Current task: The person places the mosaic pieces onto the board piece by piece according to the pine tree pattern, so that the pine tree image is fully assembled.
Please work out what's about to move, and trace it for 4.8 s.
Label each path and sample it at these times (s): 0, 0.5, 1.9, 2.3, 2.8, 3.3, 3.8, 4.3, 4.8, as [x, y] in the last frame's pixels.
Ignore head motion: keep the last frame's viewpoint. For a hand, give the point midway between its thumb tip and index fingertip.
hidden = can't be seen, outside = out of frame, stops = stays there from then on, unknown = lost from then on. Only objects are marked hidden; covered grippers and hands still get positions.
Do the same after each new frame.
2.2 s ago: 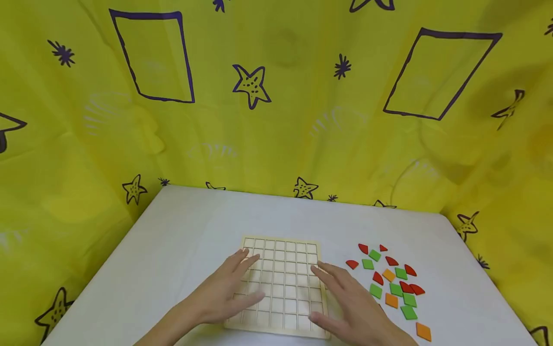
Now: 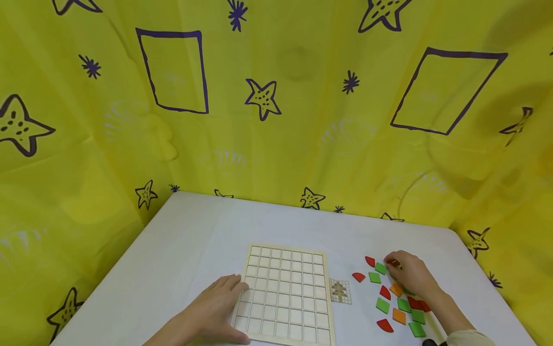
small red triangle tile: [393, 261] [394, 262] [312, 262] [300, 258] [294, 254] [288, 252] [286, 256] stops
left hand: [253, 317] [253, 301] [252, 277] [251, 274] [252, 280] [250, 287] stops
right hand: [390, 267] [388, 265] [309, 267] [299, 264] [292, 259] [288, 258] [289, 259] [313, 262] [350, 269]

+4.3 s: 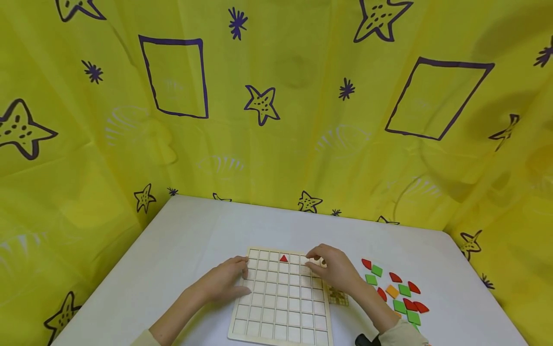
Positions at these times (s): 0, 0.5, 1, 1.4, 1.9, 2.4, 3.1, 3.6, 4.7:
green square tile: [377, 271] [377, 271] [377, 271] [377, 271] [377, 271] [377, 269] [345, 262] [306, 268] [283, 267]
right hand: [310, 263] [347, 270] [368, 281] [380, 279] [385, 276] [380, 275] [352, 269] [313, 275] [288, 274]

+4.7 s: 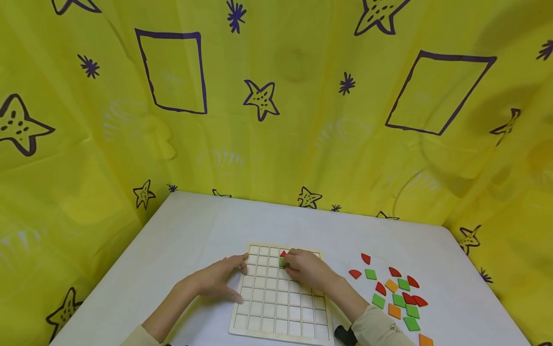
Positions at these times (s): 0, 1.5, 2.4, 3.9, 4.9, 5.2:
red quarter-circle tile: [355, 274] [355, 274] [354, 273] [295, 262] stops
right hand: [288, 270] [355, 280] [355, 279] [295, 267] [327, 277] [347, 279]

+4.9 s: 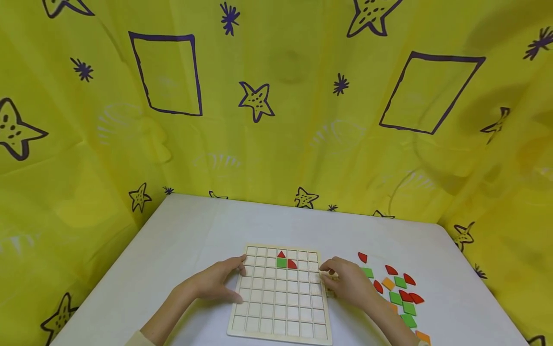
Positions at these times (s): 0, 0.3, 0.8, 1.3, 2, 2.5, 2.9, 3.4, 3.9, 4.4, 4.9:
red quarter-circle tile: [416, 298] [416, 298] hidden hidden [416, 296] [415, 300] [417, 300] [421, 305] [419, 302] [415, 297] [364, 276]
right hand: [324, 276] [344, 278] [381, 282] [408, 291] [416, 300] [422, 301] [415, 303] [420, 310] [419, 304] [416, 301] [368, 284]

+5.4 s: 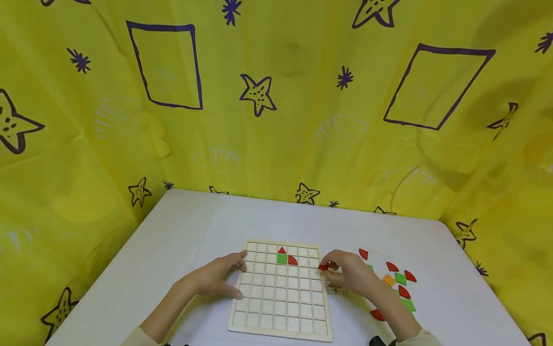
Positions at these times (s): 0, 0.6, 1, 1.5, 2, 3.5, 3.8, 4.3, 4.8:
red quarter-circle tile: [324, 267] [290, 264] [276, 259] stops
right hand: [328, 272] [294, 268] [280, 263] [275, 262] [283, 258] [361, 270] [377, 275] [391, 283] [391, 282]

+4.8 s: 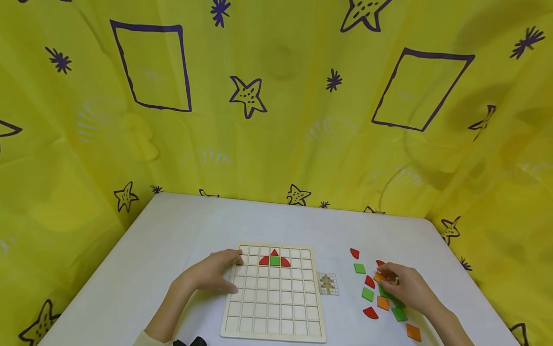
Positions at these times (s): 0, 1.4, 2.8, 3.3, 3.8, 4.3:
orange square tile: [380, 277] [345, 277] [277, 274] stops
right hand: [382, 280] [351, 282] [282, 279] [278, 277] [289, 276] [309, 280]

